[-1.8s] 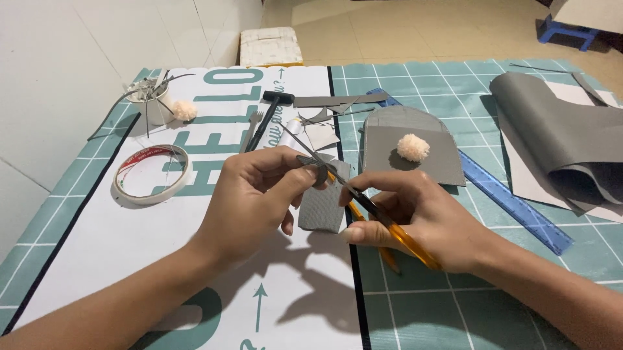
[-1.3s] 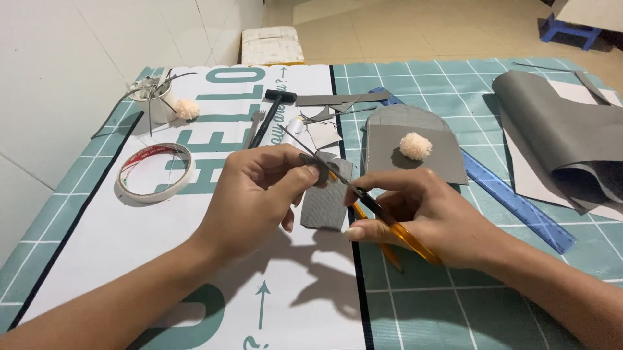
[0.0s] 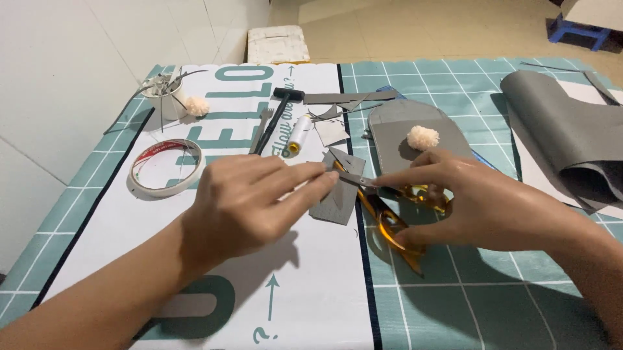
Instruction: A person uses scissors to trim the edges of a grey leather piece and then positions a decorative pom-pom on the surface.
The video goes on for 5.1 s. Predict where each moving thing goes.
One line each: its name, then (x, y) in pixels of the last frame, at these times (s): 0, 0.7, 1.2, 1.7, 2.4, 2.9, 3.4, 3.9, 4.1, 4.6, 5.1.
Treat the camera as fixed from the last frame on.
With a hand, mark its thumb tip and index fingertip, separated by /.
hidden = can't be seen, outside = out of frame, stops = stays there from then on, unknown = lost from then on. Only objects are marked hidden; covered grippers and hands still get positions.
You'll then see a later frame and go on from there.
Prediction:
orange-handled scissors: (380, 194) (381, 210) (381, 210) (379, 201) (425, 165) (481, 139) (489, 149) stops
small notched grey leather cutout: hidden (357, 190) (353, 198) (334, 239) (334, 239) (334, 239) (334, 239) (336, 237) stops
grey leather rectangle with a hole: (339, 192) (339, 192) (339, 192) (339, 192) (341, 188) (326, 165) (314, 160) stops
orange pencil: (374, 214) (374, 214) (374, 214) (374, 214) (374, 214) (374, 214) (367, 195) (399, 143) (414, 174) (417, 188) (416, 190)
left hand: (327, 179)/(329, 178) (341, 182)/(354, 165) (350, 185)/(354, 195) (337, 195)/(345, 202) (332, 199)/(328, 146) (334, 196)/(340, 175) (322, 238)/(325, 232) (328, 214)/(326, 214) (330, 227)/(327, 226) (329, 238)/(329, 233) (329, 237)/(330, 231)
right hand: (400, 239)/(370, 187) (371, 190)/(364, 200) (362, 214)/(369, 234) (361, 233)/(363, 182) (409, 180)/(406, 153) (471, 136)/(478, 124) (374, 212)/(392, 217) (391, 161)/(391, 177) (378, 182)/(395, 191) (367, 190)/(390, 209) (365, 193)/(387, 213)

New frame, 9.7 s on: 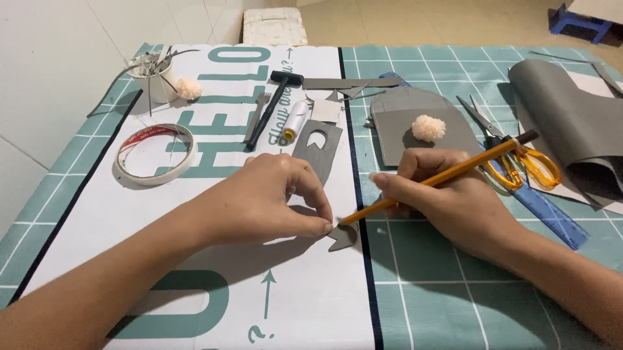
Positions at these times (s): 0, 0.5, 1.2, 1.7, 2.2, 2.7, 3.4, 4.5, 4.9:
orange pencil: (438, 179) (439, 180) (441, 181) (448, 174) (440, 179) (464, 158) (498, 146) (437, 188) (438, 187)
left hand: (330, 230)/(331, 229) (332, 231)/(331, 230) (330, 230)/(329, 230) (332, 230)/(331, 229) (332, 230)/(331, 229) (355, 249)/(343, 230) (330, 213)/(331, 217) (332, 233)/(330, 238) (332, 237)/(331, 235)
right hand: (375, 178)/(396, 202) (376, 180)/(398, 204) (380, 186)/(414, 204) (387, 174)/(420, 195) (381, 179)/(408, 201) (419, 127)/(382, 148) (395, 147)/(414, 180) (382, 178)/(405, 204) (381, 178)/(403, 205)

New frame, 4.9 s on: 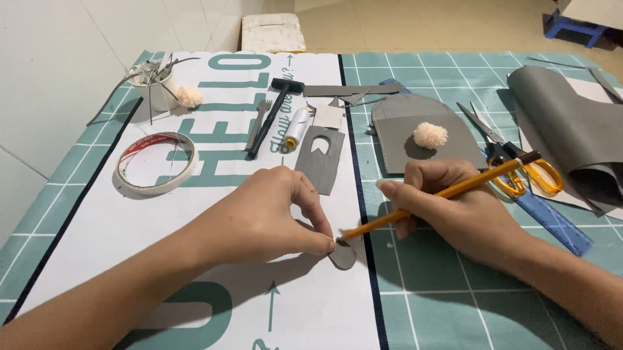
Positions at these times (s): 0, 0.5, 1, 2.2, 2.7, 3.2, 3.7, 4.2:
orange pencil: (441, 196) (440, 201) (439, 200) (442, 193) (451, 177) (441, 197) stops
left hand: (336, 248)/(334, 245) (336, 247)/(334, 246) (334, 247)/(334, 248) (335, 247)/(333, 249) (331, 231)/(354, 239) (347, 269)/(321, 241) (347, 269)/(325, 256) (348, 268)/(330, 259)
right hand: (384, 187)/(406, 214) (381, 193)/(405, 219) (384, 192)/(410, 217) (385, 186)/(417, 209) (394, 162)/(412, 191) (383, 191)/(412, 213) (387, 188)/(416, 213) (387, 187)/(411, 208)

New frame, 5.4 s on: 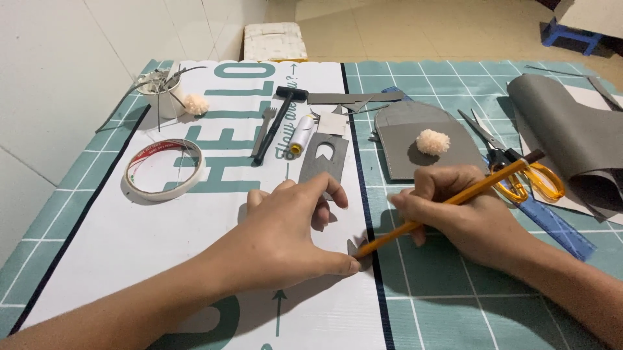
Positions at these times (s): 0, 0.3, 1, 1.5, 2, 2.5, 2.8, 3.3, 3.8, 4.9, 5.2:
small notched grey leather cutout: (360, 257) (361, 256) (359, 260) (359, 260) (359, 259) (354, 200) (347, 180) (357, 202) (368, 205) (307, 132) (289, 114)
orange pencil: (450, 204) (452, 201) (468, 168) (460, 194) (464, 198) (495, 177) (429, 154) (314, 220) stops
grey leather pouch with pom-pom: (429, 142) (429, 142) (429, 142) (429, 142) (429, 142) (429, 142) (429, 142) (429, 142) (429, 142) (433, 133) (404, 141)
left hand: (365, 266)/(346, 217) (366, 265)/(347, 217) (355, 277)/(337, 266) (353, 250)/(355, 246) (345, 250)/(340, 258) (336, 201)/(335, 204) (334, 182)/(332, 183) (343, 200)/(342, 200) (368, 214)/(361, 178) (303, 139)/(295, 112) (284, 115)/(283, 102)
right hand: (393, 202)/(420, 220) (394, 193)/(421, 218) (428, 135)/(422, 169) (398, 196)/(400, 206) (383, 215)/(417, 224) (401, 182)/(393, 180) (418, 148)/(426, 199) (377, 216)/(368, 199) (378, 212)/(370, 223) (467, 111)/(467, 102) (463, 119)/(450, 116)

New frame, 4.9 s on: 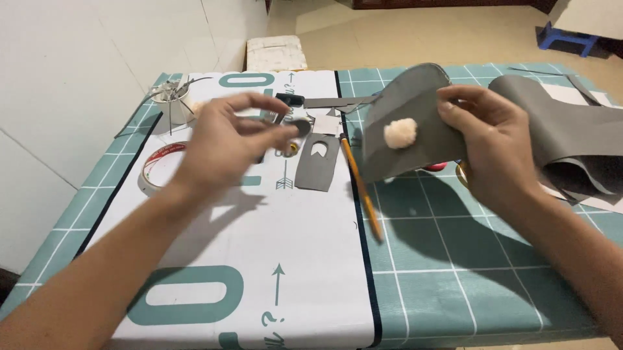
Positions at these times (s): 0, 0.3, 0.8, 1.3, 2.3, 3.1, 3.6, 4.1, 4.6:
small notched grey leather cutout: (300, 126) (284, 112) (295, 133) (310, 163) (297, 145) (298, 151) (300, 151) (300, 155) (293, 149)
grey leather pouch with pom-pom: (412, 126) (387, 134) (404, 176) (421, 163) (421, 203) (431, 220) (417, 206) stops
left hand: (296, 133)/(289, 111) (280, 112)/(279, 102) (293, 132)/(293, 125) (310, 164)/(315, 152) (296, 143)/(299, 136) (291, 151)/(300, 137) (297, 150)/(300, 141) (297, 153)/(303, 143) (288, 148)/(295, 139)
right hand: (441, 106)/(440, 98) (436, 112)/(426, 111) (438, 151)/(435, 147) (447, 132)/(448, 138) (447, 174)/(446, 173) (364, 179)/(353, 172) (368, 222)/(332, 210) (357, 248)/(327, 234) (339, 113)/(338, 117)

